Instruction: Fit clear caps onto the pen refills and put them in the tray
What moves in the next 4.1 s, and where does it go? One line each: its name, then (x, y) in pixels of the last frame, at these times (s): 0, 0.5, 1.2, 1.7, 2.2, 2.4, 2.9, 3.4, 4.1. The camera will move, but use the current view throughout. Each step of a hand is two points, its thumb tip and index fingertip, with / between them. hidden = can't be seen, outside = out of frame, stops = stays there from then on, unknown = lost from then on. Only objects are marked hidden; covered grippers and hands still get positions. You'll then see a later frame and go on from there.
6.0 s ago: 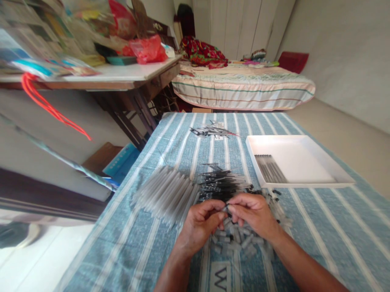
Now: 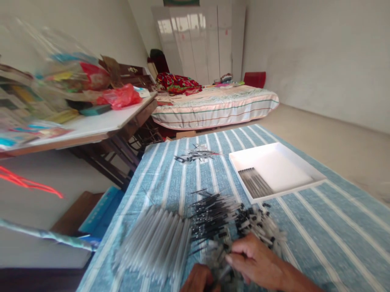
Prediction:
translucent gray pen barrel: hidden hidden hidden (188, 281) (180, 289) (182, 289) (183, 291) (175, 282) (194, 268)
small black-tipped pen cap: hidden hidden hidden (181, 269) (163, 272) (164, 273) (161, 277) (155, 279) (165, 264)
right hand: (230, 259)/(246, 273) (230, 261)/(247, 276) (226, 264)/(241, 282) (243, 223)/(242, 226) (246, 230)/(247, 232) (247, 231)/(248, 232) (252, 224)/(253, 229) (241, 241)/(241, 246) (231, 272)/(227, 277)

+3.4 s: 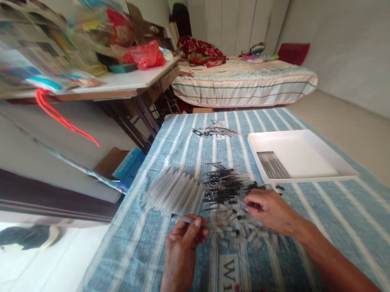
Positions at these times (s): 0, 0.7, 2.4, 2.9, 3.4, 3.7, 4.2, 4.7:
translucent gray pen barrel: (191, 221) (208, 216) (274, 150) (281, 162) stops
small black-tipped pen cap: (174, 216) (182, 208) (265, 137) hidden hidden hidden hidden hidden
left hand: (202, 220)/(199, 219) (212, 213)/(209, 213) unknown
right hand: (249, 207)/(248, 212) (238, 226)/(233, 229) (281, 163)/(276, 167) (287, 165)/(283, 167) (286, 166)/(287, 171) (284, 169)/(283, 173) (250, 193)/(250, 200) (236, 200)/(236, 203)

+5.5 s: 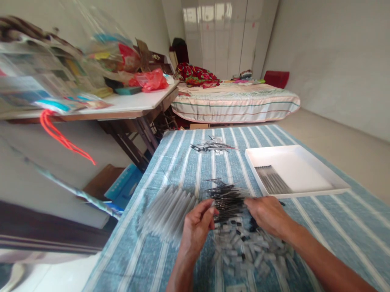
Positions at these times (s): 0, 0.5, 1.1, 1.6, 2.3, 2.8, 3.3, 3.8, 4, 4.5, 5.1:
translucent gray pen barrel: (212, 211) (218, 211) (227, 222) (228, 223) (226, 218) (227, 220) (229, 220) stops
small black-tipped pen cap: hidden hidden hidden hidden hidden hidden (238, 212) (235, 216) (234, 216) (234, 216) (233, 219)
left hand: (215, 209)/(215, 203) (220, 214)/(222, 206) (231, 226)/(233, 220) (231, 226)/(234, 221) (225, 223)/(230, 210) (227, 223)/(232, 215) (231, 224)/(234, 215) (230, 224)/(234, 217) (230, 224)/(233, 217) (232, 224)/(233, 219) (233, 226)/(236, 226)
right hand: (252, 206)/(250, 210) (260, 196)/(258, 200) (260, 194)/(256, 199) (260, 197)/(257, 201) (243, 216)/(242, 221) (241, 223)/(241, 227) (241, 211)/(238, 210) (237, 215)/(234, 214) (236, 215)/(234, 215) (236, 216)/(234, 215) (235, 218)/(233, 220)

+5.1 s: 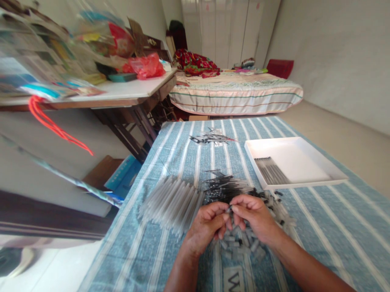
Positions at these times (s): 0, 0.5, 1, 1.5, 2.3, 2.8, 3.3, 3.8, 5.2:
translucent gray pen barrel: (227, 211) (231, 216) (234, 218) hidden hidden hidden (254, 206) (245, 204) (220, 196)
small black-tipped pen cap: (230, 208) (234, 213) hidden hidden hidden hidden hidden hidden (213, 178)
left hand: (230, 214)/(233, 214) (235, 221)/(237, 219) (236, 225)/(238, 230) (243, 220)/(239, 225) (248, 222)/(246, 220) (255, 219)/(255, 219) (254, 212)/(260, 217) (244, 210)/(244, 214) (225, 192)/(224, 196)
right hand: (233, 207)/(231, 208) (236, 214)/(235, 218) (237, 214)/(246, 225) (235, 212)/(245, 219) (240, 214)/(246, 216) (250, 209)/(259, 217) (258, 204)/(266, 217) (249, 198)/(259, 212) (244, 216)/(241, 221)

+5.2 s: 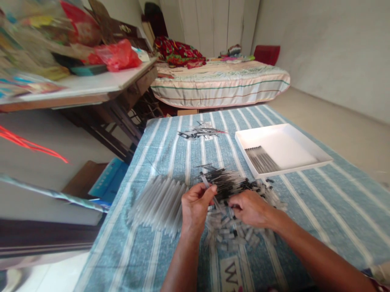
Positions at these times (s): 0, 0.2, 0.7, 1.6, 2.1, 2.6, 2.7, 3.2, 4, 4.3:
small black-tipped pen cap: (202, 175) (200, 175) (196, 175) (193, 176) (193, 178) (192, 179) (192, 178) (194, 179) (187, 178) (185, 179)
left hand: (216, 188)/(215, 192) (215, 187)/(215, 191) (212, 187)/(213, 189) (211, 186)/(212, 188) (212, 186)/(212, 188) (211, 186)/(211, 187) (212, 186)/(211, 187) (213, 186)/(213, 187) (207, 184)/(208, 187) (205, 184)/(205, 187)
right hand: (236, 209)/(234, 214) (238, 205)/(234, 208) (237, 212)/(236, 210) (236, 214)/(238, 211) (237, 211)/(240, 210) (234, 210)/(238, 210) (233, 210)/(237, 210) (232, 208)/(234, 204) (226, 215)/(230, 218) (227, 213)/(229, 217)

